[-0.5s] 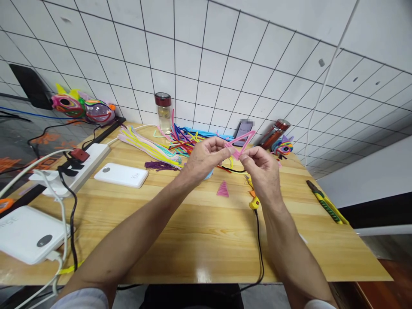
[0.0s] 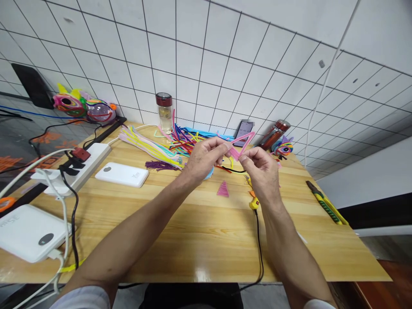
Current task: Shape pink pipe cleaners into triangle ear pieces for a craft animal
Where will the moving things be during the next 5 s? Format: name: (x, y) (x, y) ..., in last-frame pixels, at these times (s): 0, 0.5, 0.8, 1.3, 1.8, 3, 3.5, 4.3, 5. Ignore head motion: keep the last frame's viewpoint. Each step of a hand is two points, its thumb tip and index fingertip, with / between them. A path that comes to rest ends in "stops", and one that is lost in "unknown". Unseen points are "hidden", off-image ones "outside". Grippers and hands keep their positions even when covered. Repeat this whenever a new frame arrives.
left hand: (235, 144)/(229, 152) (238, 145)/(230, 153) (237, 145)/(229, 154) (243, 154)/(230, 159) (242, 144)/(230, 156) (237, 160)/(243, 154) (233, 143)/(228, 147) (235, 140)/(227, 151) (237, 160)/(242, 151)

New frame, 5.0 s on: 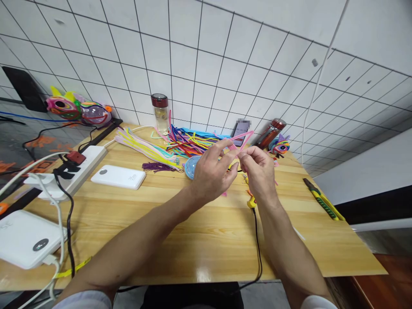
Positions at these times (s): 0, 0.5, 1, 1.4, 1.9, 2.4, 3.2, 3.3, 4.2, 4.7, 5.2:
pink pipe cleaner triangle with loose tail: (239, 144) (238, 144) (236, 145) (236, 146) (234, 148) (231, 149) (233, 150) (234, 150) (237, 151) (236, 151) (231, 149)
left hand: (232, 159)/(237, 150) (231, 158)/(237, 149) (229, 155)/(233, 150) (228, 154)/(234, 149) (227, 154)/(233, 153) (223, 151)/(227, 150) (234, 149)/(226, 150) (234, 150)/(227, 150) (234, 150)/(231, 150) (233, 148)/(228, 151) (229, 143)/(222, 148)
right hand: (239, 154)/(241, 159) (235, 154)/(235, 157) (233, 156)/(232, 156) (233, 159)/(232, 156) (234, 158)/(237, 158) (227, 158)/(233, 159) (231, 153)/(241, 157) (231, 152)/(243, 156) (231, 153)/(231, 154) (230, 155)/(231, 157) (235, 157)/(235, 161)

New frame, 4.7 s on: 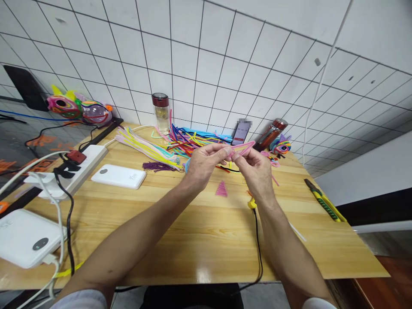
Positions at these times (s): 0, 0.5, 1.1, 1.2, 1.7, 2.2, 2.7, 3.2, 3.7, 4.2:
left hand: (234, 148)/(229, 151) (230, 143)/(223, 148) (231, 144)/(225, 148) (230, 144)/(225, 149) (226, 135)/(226, 147) (231, 146)/(225, 151) stops
right hand: (232, 154)/(232, 156) (236, 157)/(237, 161) (236, 158)/(238, 162) (236, 157)/(237, 162) (235, 157)/(239, 163) (234, 157)/(237, 163) (234, 157)/(239, 163) (233, 158)/(234, 163) stops

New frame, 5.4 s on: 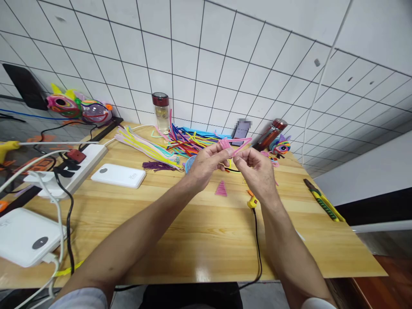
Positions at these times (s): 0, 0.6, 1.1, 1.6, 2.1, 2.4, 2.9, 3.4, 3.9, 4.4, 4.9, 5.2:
left hand: (236, 150)/(229, 153) (233, 149)/(225, 154) (232, 145)/(223, 149) (238, 152)/(231, 157) (239, 150)/(232, 154) (237, 151)/(230, 154) (238, 150)/(230, 156) (241, 151)/(233, 156) (239, 148)/(231, 154) (239, 149)/(232, 152) (244, 150)/(233, 154) (245, 151)/(234, 153)
right hand: (234, 158)/(236, 163) (230, 155)/(236, 163) (230, 157)/(236, 163) (232, 156)/(236, 161) (234, 156)/(237, 161) (234, 156)/(238, 162) (233, 157)/(237, 162) (235, 157)/(237, 162) (237, 155)/(239, 159) (234, 156)/(232, 156) stops

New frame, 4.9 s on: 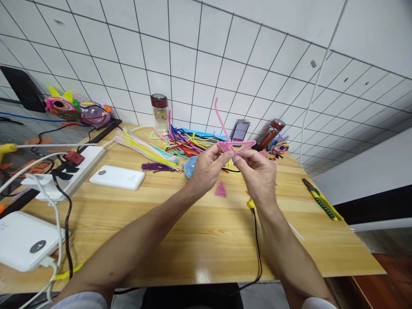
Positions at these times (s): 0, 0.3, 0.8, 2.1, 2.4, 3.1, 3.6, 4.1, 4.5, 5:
left hand: (242, 151)/(231, 154) (243, 152)/(233, 154) (242, 152)/(232, 152) (241, 155)/(233, 155) (237, 149)/(226, 156) (236, 148)/(228, 155) (233, 149)/(226, 152) (237, 152)/(229, 151) stops

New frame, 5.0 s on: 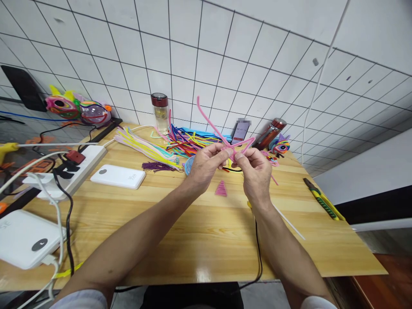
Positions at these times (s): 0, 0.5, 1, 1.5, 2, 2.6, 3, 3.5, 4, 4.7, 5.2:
pink pipe cleaner triangle with loose tail: (234, 149) (237, 167) (236, 167) (235, 167) (230, 160) (231, 155) (233, 153) (234, 152) (236, 153) (236, 151) (233, 149)
left hand: (238, 150)/(229, 156) (240, 170)/(234, 175) (237, 169)/(234, 172) (237, 167)/(233, 172) (234, 158)/(230, 163) (231, 152)/(228, 156) (229, 154)/(231, 159) (235, 151)/(230, 156) (237, 152)/(230, 157) (239, 150)/(231, 156) (233, 147)/(225, 152)
right hand: (236, 150)/(239, 157) (237, 156)/(236, 159) (238, 155)/(238, 157) (238, 156)/(237, 156) (237, 160)/(232, 161) (242, 157)/(238, 154) (234, 155)/(239, 167) (234, 154)/(240, 161) (235, 155)/(241, 165) (236, 156)/(238, 162) (235, 157)/(238, 164)

